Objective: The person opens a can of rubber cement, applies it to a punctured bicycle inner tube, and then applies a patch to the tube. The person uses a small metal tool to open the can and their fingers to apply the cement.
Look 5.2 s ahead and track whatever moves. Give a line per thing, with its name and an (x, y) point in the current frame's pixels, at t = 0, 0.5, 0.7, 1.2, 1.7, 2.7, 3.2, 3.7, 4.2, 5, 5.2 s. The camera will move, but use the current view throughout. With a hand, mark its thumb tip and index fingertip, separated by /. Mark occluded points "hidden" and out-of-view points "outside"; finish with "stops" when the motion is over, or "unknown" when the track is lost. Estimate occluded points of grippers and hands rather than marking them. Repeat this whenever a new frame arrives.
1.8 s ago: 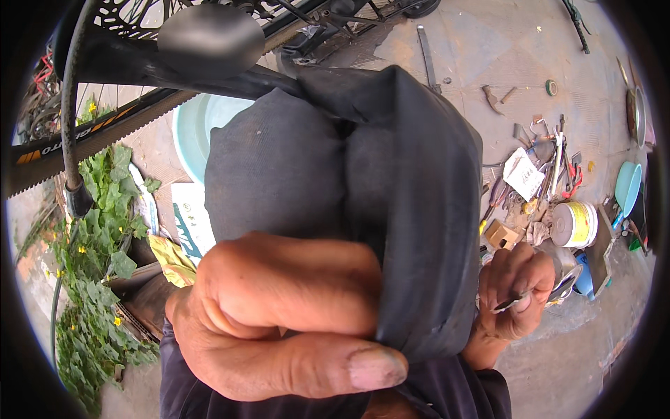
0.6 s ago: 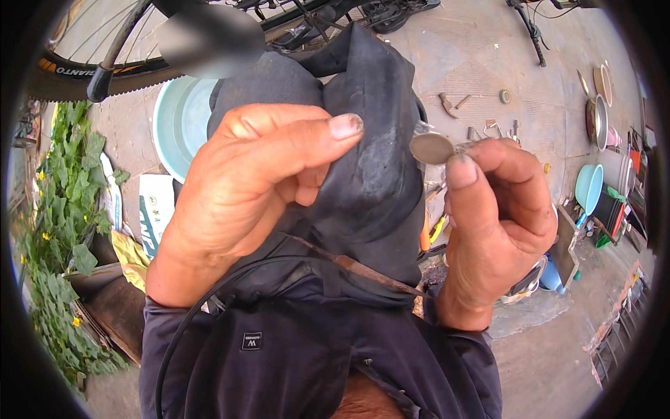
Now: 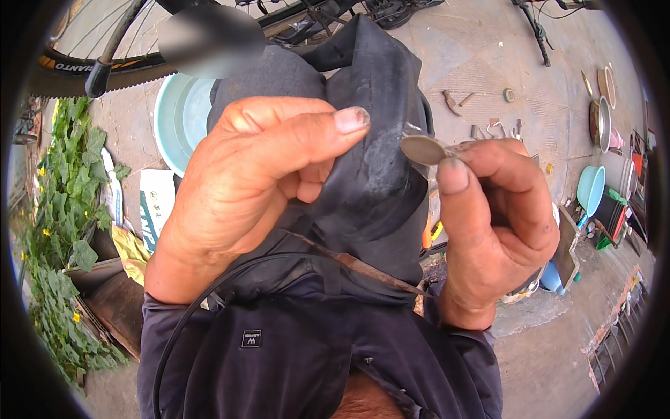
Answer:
black rubber inner tube: (381, 115) (381, 115) (381, 117) (382, 114) (383, 112) (383, 111) (375, 112) (371, 121) (353, 129) (345, 144) (341, 135)
small round tube patch: (423, 149) (416, 146) (415, 150) (412, 155) (397, 164) (392, 163) (376, 152) (371, 157) (348, 174) (348, 178) (337, 175)
left hand: (331, 122)/(354, 141) (331, 119)/(356, 137) (332, 118)/(357, 135) (330, 117)/(358, 135) (337, 118)/(361, 144) (348, 124)/(359, 156) (360, 127)/(333, 161) (356, 146)/(354, 156) (342, 174)/(328, 184) (352, 192)/(356, 189) (346, 189)/(330, 207)
right hand: (442, 171)/(456, 161) (435, 173)/(448, 158) (433, 177)/(445, 163) (426, 187)/(439, 169) (414, 193)/(420, 173) (411, 195)/(406, 172) (403, 198)/(405, 172) (424, 161)/(395, 149) (365, 167)/(357, 158) (373, 152)/(350, 155) (355, 159)/(347, 147)

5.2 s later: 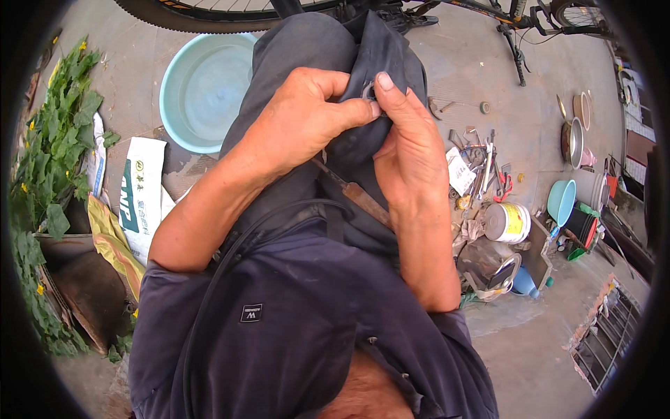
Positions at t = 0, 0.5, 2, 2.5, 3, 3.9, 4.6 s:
black rubber inner tube: (379, 65) (381, 66) (376, 55) (379, 50) (381, 65) (406, 69) (393, 59)
small round tube patch: (371, 94) hidden hidden hidden (379, 80) hidden hidden
left hand: (374, 108)/(360, 121) (381, 112)/(334, 123) (361, 54)/(357, 75) (361, 50)/(347, 77) (376, 93)/(370, 101) (398, 110)/(358, 114) (387, 110)/(355, 114)
right hand: (389, 77)/(379, 78) (387, 83)/(379, 81) (367, 68)/(364, 113) (374, 67)/(361, 101) (415, 79)/(383, 80) (422, 86)/(407, 79) (403, 76)/(389, 78)

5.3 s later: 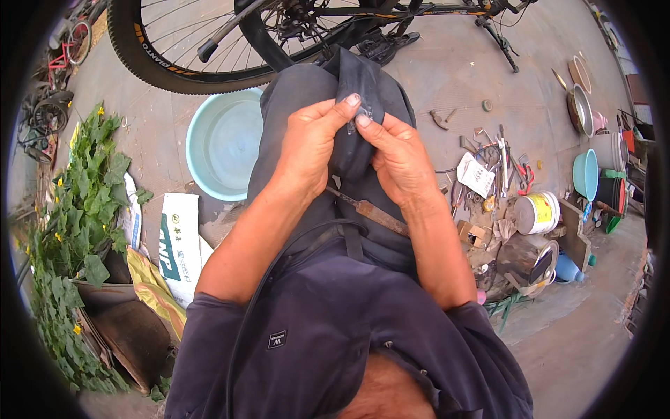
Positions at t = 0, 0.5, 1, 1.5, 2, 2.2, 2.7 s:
black rubber inner tube: (359, 92) (337, 100) (338, 92) (346, 97) (352, 97) (353, 95) (364, 89)
small round tube patch: (361, 113) (354, 119) (347, 124) (341, 128) (349, 129) (351, 130) (369, 120)
left hand: (356, 98)/(362, 112) (338, 106)/(342, 111) (331, 95)/(335, 104) (346, 108)/(342, 123) (353, 109)/(358, 127) (353, 109)/(356, 125) (370, 100)/(369, 123)
right hand: (363, 115)/(347, 115) (339, 120)/(350, 146) (338, 111)/(346, 131) (351, 116)/(344, 133) (362, 106)/(346, 115) (361, 106)/(345, 113) (379, 95)/(360, 106)

